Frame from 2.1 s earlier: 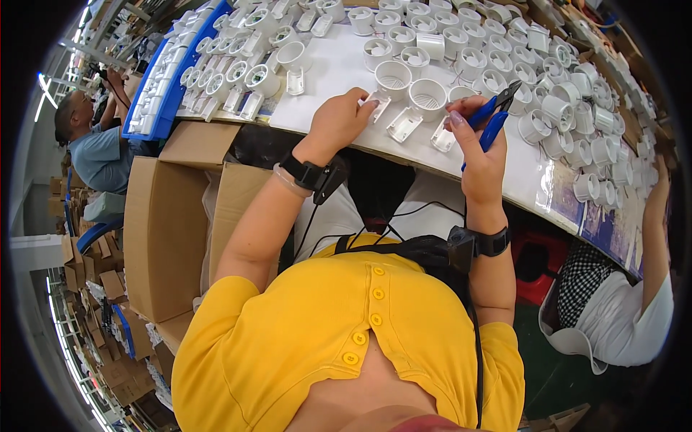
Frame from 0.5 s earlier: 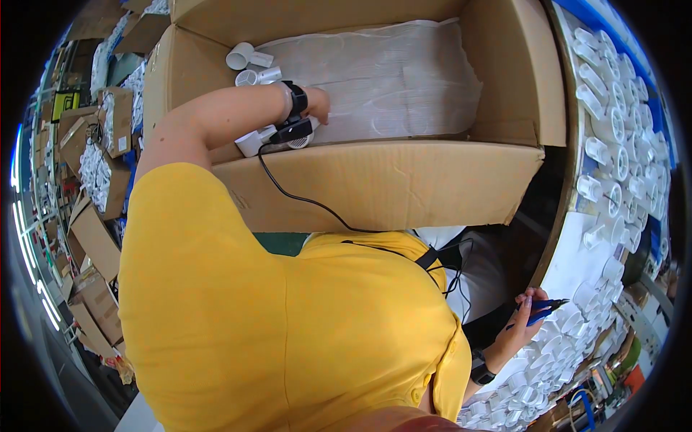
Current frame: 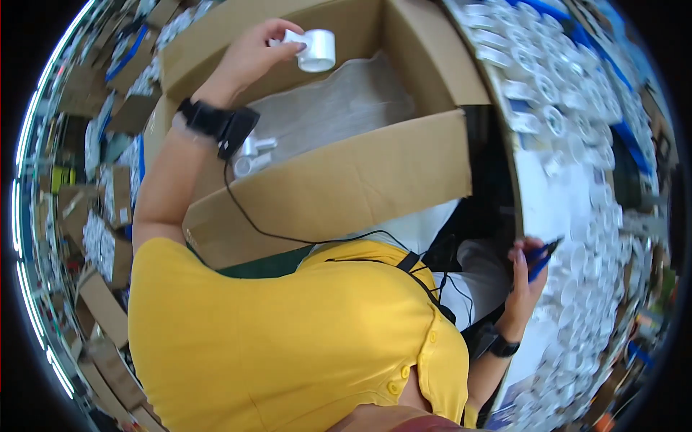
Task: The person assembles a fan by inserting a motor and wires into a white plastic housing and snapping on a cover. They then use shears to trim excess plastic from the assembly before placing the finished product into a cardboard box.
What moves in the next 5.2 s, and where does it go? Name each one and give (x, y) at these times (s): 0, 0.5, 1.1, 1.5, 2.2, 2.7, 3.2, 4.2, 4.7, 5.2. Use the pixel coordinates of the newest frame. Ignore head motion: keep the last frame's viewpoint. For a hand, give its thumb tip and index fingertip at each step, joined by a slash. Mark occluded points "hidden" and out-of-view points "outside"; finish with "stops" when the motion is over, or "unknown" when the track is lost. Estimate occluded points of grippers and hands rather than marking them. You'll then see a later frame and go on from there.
blue-handled shears: (541, 257) (594, 275) (595, 291) (594, 291) (580, 259) (577, 243) (575, 246) (571, 251) (575, 273) hidden
white plastic fan housing: (311, 50) (607, 252) (582, 269) (568, 251) (573, 231) (575, 232) (571, 221) (560, 212) (567, 229) (567, 225)
left hand: (300, 50)/(302, 40) (583, 271)/(603, 273) (576, 308)/(597, 284) (591, 224)/(583, 245) (592, 207)/(591, 219) (596, 212)/(594, 217) (590, 199)/(591, 208) (575, 182)/(582, 200) (585, 202)/(588, 215) (582, 203)/(587, 214)
right hand: (523, 252)/(528, 237) (605, 272)/(597, 246) (587, 291)/(592, 267) (577, 289)/(594, 274) (578, 284)/(583, 278) (561, 283)/(575, 245) (563, 264)/(573, 235) (571, 274)/(577, 259) (574, 291)/(583, 281) (566, 268)/(569, 261)

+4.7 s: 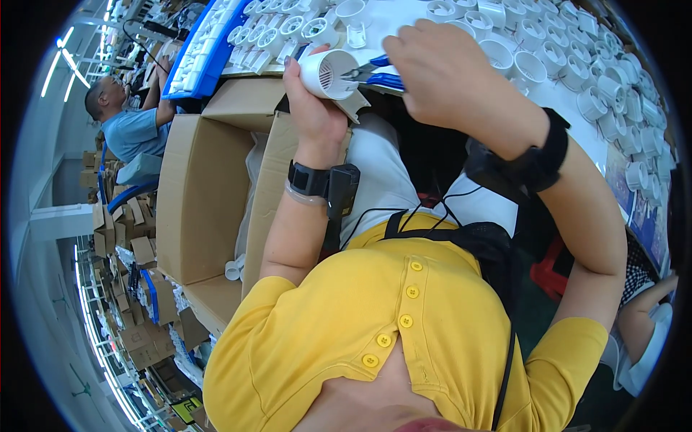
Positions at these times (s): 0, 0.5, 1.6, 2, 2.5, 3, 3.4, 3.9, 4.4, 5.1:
blue-handled shears: (373, 73) hidden (330, 72) (411, 116) (417, 119) (380, 128) (343, 108) (345, 106) (329, 109) (412, 102)
white plastic fan housing: (330, 77) (319, 79) (300, 85) (325, 98) (314, 104) (325, 105) (324, 99) (322, 94) (305, 96) (322, 95)
left hand: (285, 63)/(324, 46) (281, 69)/(317, 49) (254, 79)/(293, 53) (276, 84)/(305, 57) (255, 81)/(310, 58) (266, 84)/(321, 64) (275, 80)/(327, 61) (277, 79)/(324, 56) (261, 88)/(305, 60) (272, 89)/(320, 70)
right hand: (412, 74)/(398, 58) (374, 84)/(372, 76) (374, 90)/(367, 75) (435, 131)/(415, 107) (411, 141)/(408, 111) (402, 143)/(389, 107) (392, 122)/(384, 107) (388, 120)/(379, 106) (369, 118)/(361, 102) (382, 144)/(397, 112)

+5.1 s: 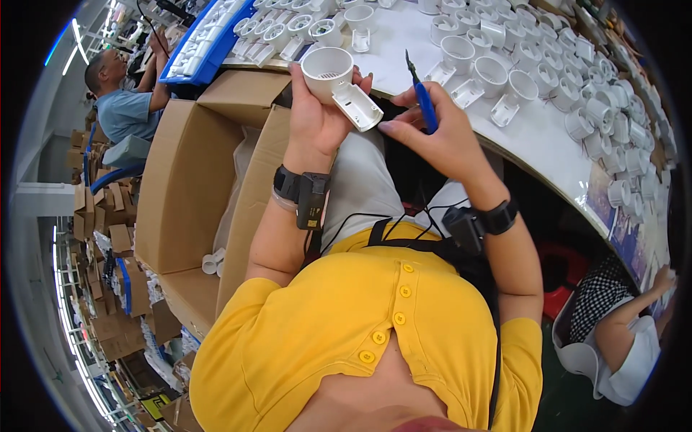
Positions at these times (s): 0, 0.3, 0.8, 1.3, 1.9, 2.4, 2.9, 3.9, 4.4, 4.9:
blue-handled shears: (423, 97) (405, 99) (424, 103) (424, 104) (420, 96) (491, 128) (545, 134) (520, 145) (494, 150) (514, 134)
white plastic fan housing: (335, 81) (350, 86) (352, 86) (351, 82) (335, 74) (330, 62) (381, 42) hidden hidden hidden
left hand: (288, 67)/(339, 57) (316, 72)/(359, 66) (309, 68)/(345, 57) (324, 71)/(347, 65) (361, 81)/(354, 54) (361, 86)/(347, 39) (376, 66)/(353, 26) (165, 208)/(164, 192) (220, 251)/(216, 247) (206, 222)/(208, 217)
right hand: (390, 131)/(406, 105) (366, 130)/(393, 96) (408, 93)/(402, 94) (411, 94)/(403, 95) (385, 110)/(392, 100) (474, 115)/(479, 98) (535, 128)/(541, 116) (504, 143)/(511, 132) (480, 153)/(492, 141) (505, 133)/(513, 122)

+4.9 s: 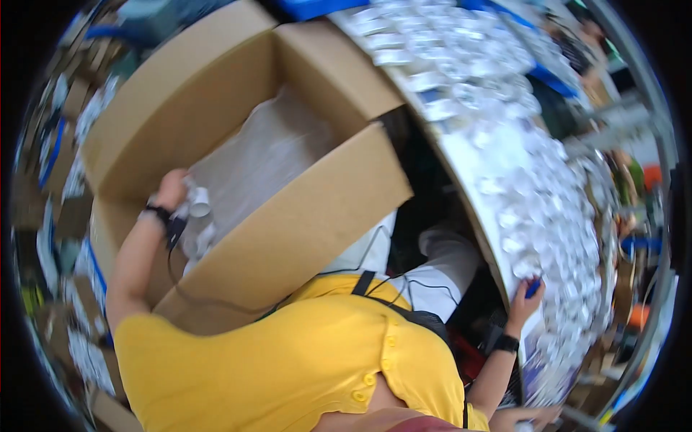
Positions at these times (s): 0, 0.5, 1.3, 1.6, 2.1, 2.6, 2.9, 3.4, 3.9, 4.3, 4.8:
blue-handled shears: (532, 287) (568, 302) (574, 275) (570, 273) (565, 271) (566, 281) (571, 290) (564, 275) (572, 291) (563, 284) (560, 301)
white plastic fan housing: (197, 199) (477, 186) (562, 272) (553, 273) (552, 258) (551, 262) (554, 268) (553, 255) (554, 257) (552, 262) (547, 274)
left hand: (190, 182)/(195, 177) (432, 160)/(458, 123) (558, 270)/(555, 268) (560, 264)/(551, 269) (548, 263)/(548, 258) (539, 266)/(544, 271) (537, 273)/(544, 276) (544, 273)/(547, 266) (532, 250)/(569, 238) (526, 263)/(558, 238) (532, 284)/(555, 242)
right hand: (528, 284)/(536, 280) (557, 295)/(568, 287) (576, 271)/(571, 259) (575, 272)/(563, 257) (572, 267)/(557, 256) (550, 281)/(561, 266) (550, 290)/(569, 277) (551, 275)/(559, 261) (550, 289)/(572, 276) (542, 279)/(561, 270) (536, 291)/(564, 285)

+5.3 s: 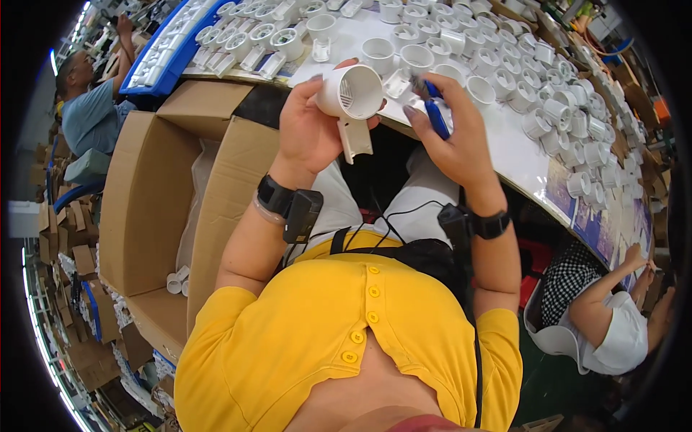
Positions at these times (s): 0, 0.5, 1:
blue-handled shears: (432, 106) (386, 89) (379, 89)
white plastic fan housing: (351, 97) (360, 85) (353, 81)
left hand: (322, 73)/(361, 63) (321, 56)/(355, 44) (324, 55)/(354, 42)
right hand: (413, 114)/(422, 83) (434, 110)/(426, 87) (433, 119)/(423, 107)

